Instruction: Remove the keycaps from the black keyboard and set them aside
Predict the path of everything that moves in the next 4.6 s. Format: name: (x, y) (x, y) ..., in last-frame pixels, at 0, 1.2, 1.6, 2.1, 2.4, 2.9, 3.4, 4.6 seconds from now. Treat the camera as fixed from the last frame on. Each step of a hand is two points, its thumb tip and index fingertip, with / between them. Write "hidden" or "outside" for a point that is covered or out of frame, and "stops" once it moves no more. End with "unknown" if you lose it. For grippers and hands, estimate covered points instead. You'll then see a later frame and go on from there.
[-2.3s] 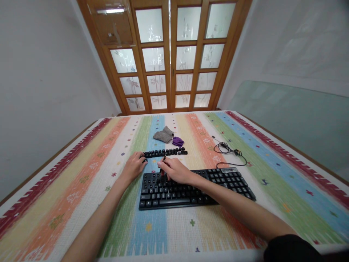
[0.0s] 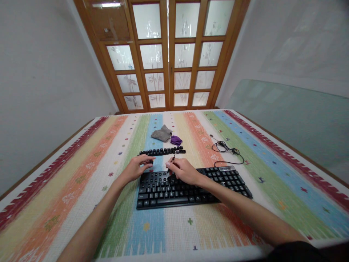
wire keycap puller: (172, 163) (170, 165) (170, 165) (164, 171) (159, 175) (157, 167) (156, 165) (163, 163)
left hand: (152, 165)/(155, 161) (149, 161)/(148, 160) (149, 159)/(148, 158) (147, 160)/(147, 159) (147, 159)/(147, 158) (147, 158)/(148, 155) (149, 172)/(151, 172) (160, 178)/(160, 171)
right hand: (166, 163)/(169, 173) (163, 167)/(168, 176) (164, 168)/(168, 177) (159, 175)/(162, 183) (153, 181)/(155, 183) (150, 172)/(156, 175) (151, 169)/(154, 174) (159, 160)/(159, 167)

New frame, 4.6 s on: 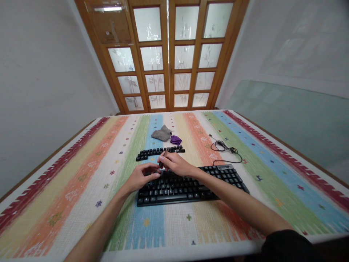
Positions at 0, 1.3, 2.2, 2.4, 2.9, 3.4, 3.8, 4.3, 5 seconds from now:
wire keycap puller: (162, 161) (167, 165) (167, 171) (166, 169) (160, 177) (162, 162) (167, 159) (171, 159) (173, 162)
left hand: (160, 176)/(160, 169) (148, 160)/(148, 160) (148, 158)/(148, 158) (147, 157)/(149, 158) (147, 157)/(148, 158) (152, 165)/(154, 165) (160, 174)/(162, 168) (165, 180)/(166, 165) (167, 181)/(167, 165)
right hand: (159, 158)/(159, 165) (162, 170)/(163, 174) (161, 175)/(162, 177) (161, 174)/(162, 176) (156, 183)/(160, 182) (156, 166)/(161, 173) (161, 158)/(163, 167) (166, 155)/(167, 165) (171, 159)/(168, 166)

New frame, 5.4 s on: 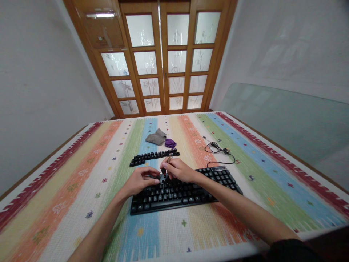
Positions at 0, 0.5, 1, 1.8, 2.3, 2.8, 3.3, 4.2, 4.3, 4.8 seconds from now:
wire keycap puller: (165, 166) (164, 165) (164, 163) (169, 170) (166, 172) (159, 172) (163, 165) (167, 165) (168, 164) (170, 163)
black keycap: (161, 178) (157, 174) (154, 173) (148, 169) hidden hidden hidden hidden hidden hidden
left hand: (159, 182)/(159, 175) (156, 177)/(156, 173) (153, 175)/(151, 169) (152, 171)/(152, 169) (147, 163)/(150, 159) (146, 164)/(150, 160) (146, 163)/(149, 164) (162, 177)/(162, 169) (161, 178)/(162, 170) (162, 174)/(162, 174)
right hand: (161, 164)/(164, 172) (160, 161)/(160, 168) (162, 159)/(160, 164) (162, 175)/(165, 180) (160, 177)/(161, 182) (153, 177)/(158, 180) (156, 167)/(161, 176) (165, 160)/(164, 167) (165, 160)/(164, 167) (167, 159)/(166, 165)

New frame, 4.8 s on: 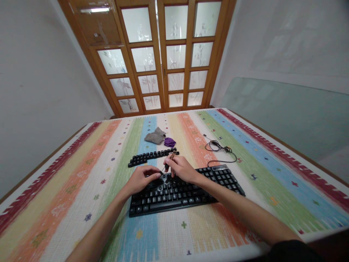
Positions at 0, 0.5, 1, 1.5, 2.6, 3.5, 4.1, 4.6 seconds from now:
black keycap: (162, 175) (157, 169) (151, 170) hidden (149, 162) hidden hidden hidden
left hand: (160, 175)/(161, 174) (156, 170)/(156, 170) (152, 171)/(152, 172) (151, 168)/(154, 169) (150, 165)/(152, 162) (149, 162)/(151, 164) (153, 164)/(153, 165) (164, 178)/(163, 170)
right hand: (165, 159)/(165, 166) (168, 155)/(166, 161) (162, 171)/(166, 178) (163, 175)/(167, 181) (159, 168)/(163, 178) (163, 165)/(169, 174) (163, 163)/(167, 171) (166, 160)/(166, 168)

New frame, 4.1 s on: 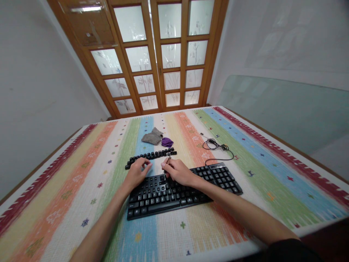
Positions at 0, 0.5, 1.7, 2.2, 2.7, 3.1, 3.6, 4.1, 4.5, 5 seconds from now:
wire keycap puller: (167, 164) (167, 166) (168, 164) (173, 168) (173, 172) (173, 172) (164, 169) stops
black keycap: hidden (161, 175) (158, 168) (153, 168) (152, 167) (152, 167) (152, 167) (148, 161) hidden hidden
left hand: (151, 165)/(151, 166) (161, 179)/(160, 170) (158, 170)/(157, 169) (153, 169)/(152, 168) (152, 168)/(153, 168) (151, 166)/(153, 168) (151, 169)/(152, 169) (149, 163)/(150, 163) stops
right hand: (160, 164)/(165, 172) (163, 161)/(164, 169) (165, 164)/(166, 170) (165, 174)/(173, 183) (166, 179)/(169, 186) (166, 177)/(167, 182) (159, 175)/(164, 179) stops

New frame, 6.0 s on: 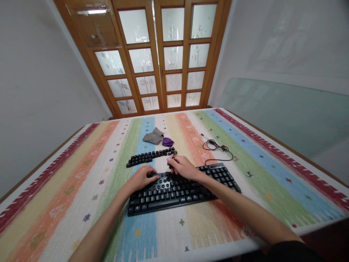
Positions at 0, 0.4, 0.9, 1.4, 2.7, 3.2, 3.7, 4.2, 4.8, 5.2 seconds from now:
wire keycap puller: (172, 161) (171, 162) (175, 161) (178, 162) (172, 162) (176, 159) (177, 159) (178, 161) (182, 162) (187, 156)
black keycap: (168, 173) (165, 170) (166, 170) (158, 161) hidden hidden (159, 158) hidden hidden hidden
black keycap: hidden hidden hidden hidden hidden hidden hidden hidden (175, 173) (178, 165)
left hand: (159, 176)/(157, 177) (165, 175)/(166, 163) (167, 172)/(167, 167) (159, 163)/(161, 162) (155, 160)/(156, 160) (155, 160)/(156, 160) (150, 159)/(152, 157) (159, 161)/(162, 160) (157, 160)/(158, 162) (155, 162)/(157, 162)
right hand: (167, 159)/(168, 167) (168, 158)/(167, 165) (171, 158)/(169, 164) (172, 163)/(174, 171) (165, 165)/(171, 175) (170, 159)/(171, 168) (171, 158)/(171, 167) (171, 161)/(172, 169) (178, 158)/(177, 166) (186, 151)/(182, 158)

